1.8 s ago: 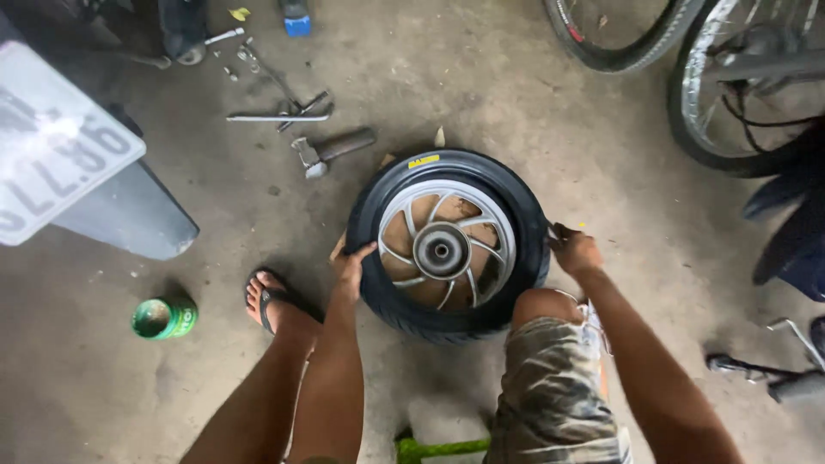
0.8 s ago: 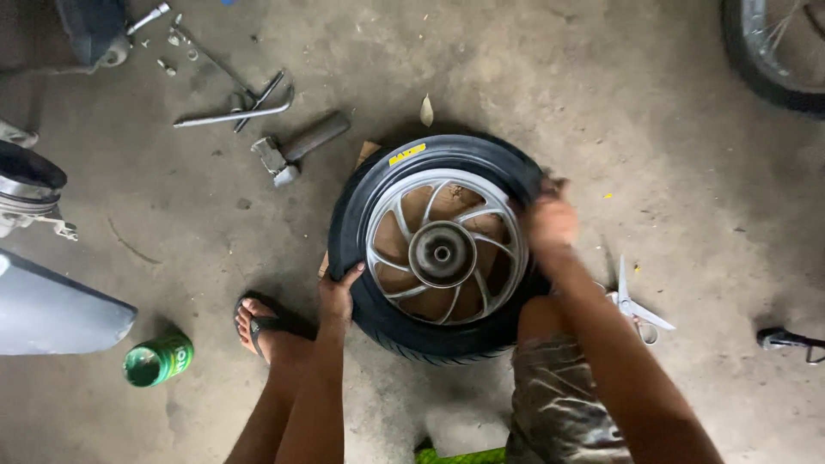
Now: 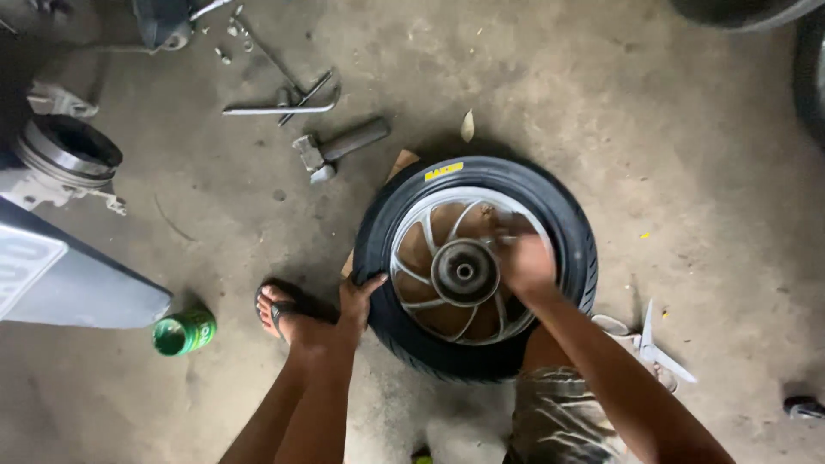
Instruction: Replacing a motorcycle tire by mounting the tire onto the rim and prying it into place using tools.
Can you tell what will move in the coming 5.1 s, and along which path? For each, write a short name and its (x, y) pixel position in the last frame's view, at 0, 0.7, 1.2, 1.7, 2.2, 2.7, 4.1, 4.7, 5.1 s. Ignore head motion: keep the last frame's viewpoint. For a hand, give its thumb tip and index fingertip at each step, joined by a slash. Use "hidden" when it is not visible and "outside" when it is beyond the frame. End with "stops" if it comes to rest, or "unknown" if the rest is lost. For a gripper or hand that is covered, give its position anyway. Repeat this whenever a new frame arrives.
dark metal tire lever: (500, 235) (391, 262) (407, 252) (403, 246) (396, 240) (382, 261) (400, 280) (397, 289) (391, 283)
left hand: (392, 273)/(374, 269) (374, 220)/(360, 212) (397, 212)/(384, 212) (401, 212)/(390, 210) (397, 215)/(388, 211) (397, 214)/(387, 209) (398, 218)/(387, 215) (397, 218)/(378, 216) (389, 239)/(363, 239)
right hand: (489, 245)/(509, 233) (372, 260)/(394, 273) (406, 250)/(414, 248) (392, 250)/(395, 247) (393, 242)/(395, 245) (388, 246)/(382, 258) (403, 282)/(407, 285) (396, 285)/(394, 285) (392, 289)/(399, 294)

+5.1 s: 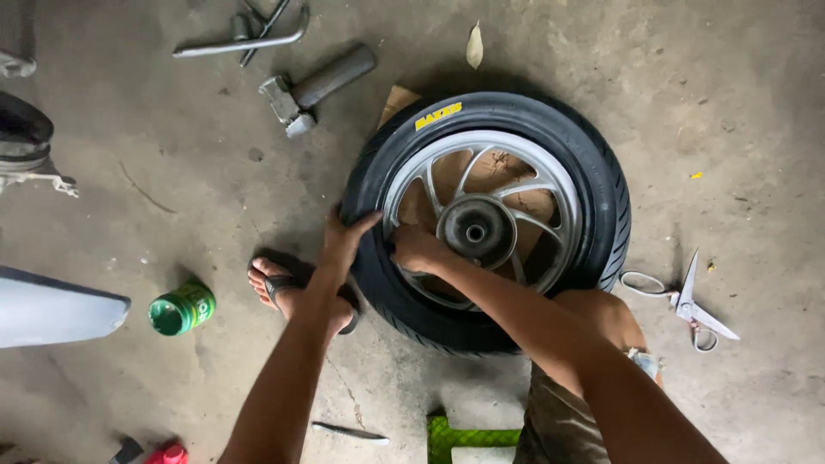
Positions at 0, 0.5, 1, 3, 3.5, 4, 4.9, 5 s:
motorcycle wheel with black tire and silver rim: (481, 228) (484, 234) (488, 229) (486, 231) (499, 234) (499, 244) (497, 239) (492, 215)
dark metal tire lever: (392, 245) (410, 260) (386, 304) (407, 282) (441, 325) (438, 331) (526, 205) (533, 192)
left hand: (381, 211)/(353, 207) (381, 223)/(363, 224) (382, 223)/(364, 221) (391, 273)/(381, 279) (383, 283)/(358, 273) (306, 280)/(317, 262) (405, 294)/(374, 297) (429, 309)/(384, 308)
right hand: (393, 252)/(401, 255) (417, 277)/(419, 272) (386, 300)/(388, 309) (427, 304)/(424, 292) (427, 322)/(441, 325) (434, 326)/(439, 329) (543, 207)/(551, 206) (545, 204)/(546, 199)

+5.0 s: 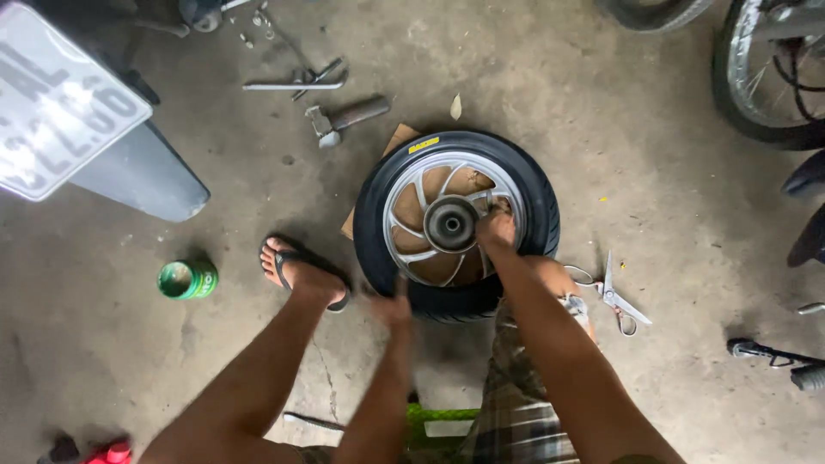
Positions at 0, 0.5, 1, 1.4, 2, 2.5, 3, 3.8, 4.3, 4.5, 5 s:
dark metal tire lever: (485, 208) (505, 231) (424, 227) (391, 222) (389, 219) (390, 223) (397, 211) (376, 240) (398, 215) (399, 214) (400, 246)
left hand: (404, 272)/(365, 277) (380, 242)/(351, 238) (378, 215)/(373, 210) (384, 203)/(369, 209) (388, 205)/(371, 211) (384, 210)/(369, 213) (390, 201)/(374, 206) (383, 215)/(374, 208) (386, 202)/(371, 208) (386, 199)/(372, 213) (382, 213)/(368, 232)
right hand: (493, 214)/(493, 215) (515, 235)/(528, 231) (413, 229)/(424, 236) (391, 225)/(390, 224) (387, 227)/(386, 228) (390, 230)/(388, 230) (399, 219)/(403, 219) (366, 234)/(364, 239) (409, 223)/(404, 223) (403, 223)/(411, 225) (397, 243)/(402, 247)

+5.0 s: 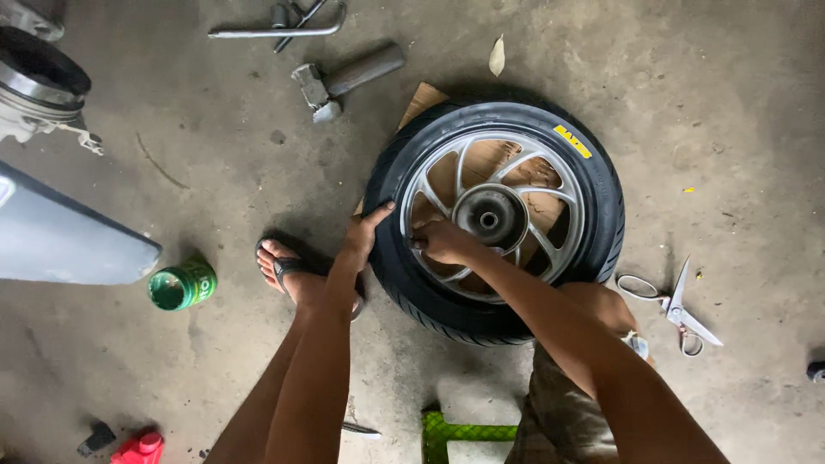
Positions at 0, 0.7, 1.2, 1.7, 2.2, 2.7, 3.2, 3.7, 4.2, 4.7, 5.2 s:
dark metal tire lever: (415, 242) (417, 241) (396, 269) (413, 253) (430, 235) (421, 252) (418, 259) (427, 263) (422, 293) (409, 297) (427, 262)
left hand: (393, 203)/(379, 217) (391, 204)/(385, 212) (392, 197)/(373, 192) (389, 203)/(369, 196) (386, 203)/(367, 212) (392, 229)/(386, 237) (388, 237)/(386, 243) (388, 235)/(364, 236) (390, 237)/(370, 234) (387, 244)/(365, 238) (398, 241)/(375, 245)
right hand: (411, 242)/(418, 241) (421, 256)/(435, 255) (389, 261)/(390, 276) (410, 260)/(412, 274) (440, 249)/(443, 248) (416, 258)/(421, 257) (418, 261)/(423, 263) (440, 275)/(437, 257) (421, 296)/(421, 315) (408, 304)/(407, 318) (438, 265)/(446, 258)

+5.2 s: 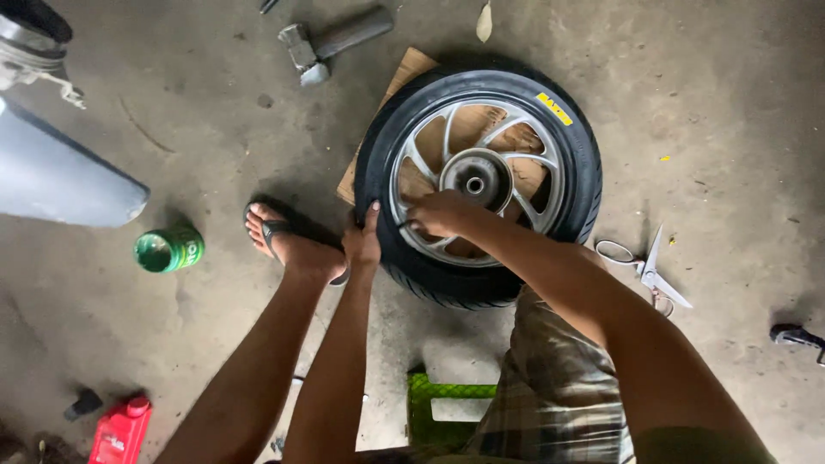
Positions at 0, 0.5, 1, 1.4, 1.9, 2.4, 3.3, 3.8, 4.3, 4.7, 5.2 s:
dark metal tire lever: (406, 223) (437, 242) (426, 241) (405, 225) (394, 208) (387, 203) (389, 199) (396, 209) (405, 215) (397, 223) (378, 252)
left hand: (378, 203)/(356, 211) (390, 236)/(389, 243) (393, 231)/(395, 240) (353, 186)/(348, 210) (371, 188)/(361, 193) (370, 188)/(361, 194) (375, 187)/(365, 192) (377, 198)/(367, 203) (375, 201)/(367, 206) (372, 194)/(355, 193) (372, 203)/(347, 197)
right hand: (417, 225)/(424, 220) (443, 246)/(447, 238) (424, 245)/(426, 240) (404, 223)/(411, 225) (391, 209)/(395, 210) (386, 207)/(395, 208) (387, 212)/(401, 207) (396, 212)/(399, 213) (420, 222)/(418, 211) (396, 232)/(408, 227) (357, 254)/(364, 250)

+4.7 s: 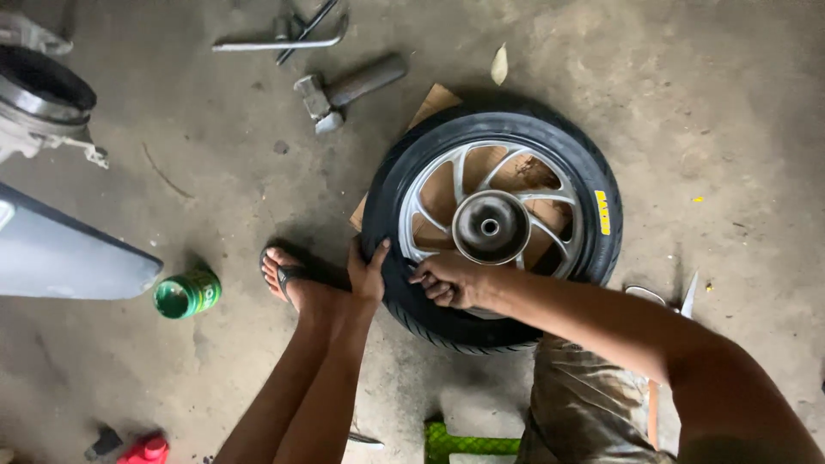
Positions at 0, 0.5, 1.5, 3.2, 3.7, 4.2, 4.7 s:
motorcycle wheel with black tire and silver rim: (491, 228) (506, 232) (498, 229) (487, 227) (493, 209) (493, 202) (488, 200)
dark metal tire lever: (415, 272) (397, 294) (403, 294) (734, 347) (607, 252) (573, 238) (563, 252)
left hand: (391, 238)/(374, 234) (391, 244)/(366, 236) (393, 235)/(359, 236) (409, 295)/(387, 275) (371, 224)/(357, 219) (400, 243)/(371, 229) (417, 236)/(370, 225)
right hand: (414, 281)/(427, 276) (376, 296)/(383, 291) (396, 302)/(396, 291) (746, 327)/(739, 336) (591, 258)/(605, 263) (579, 262)/(595, 253) (577, 271)/(590, 267)

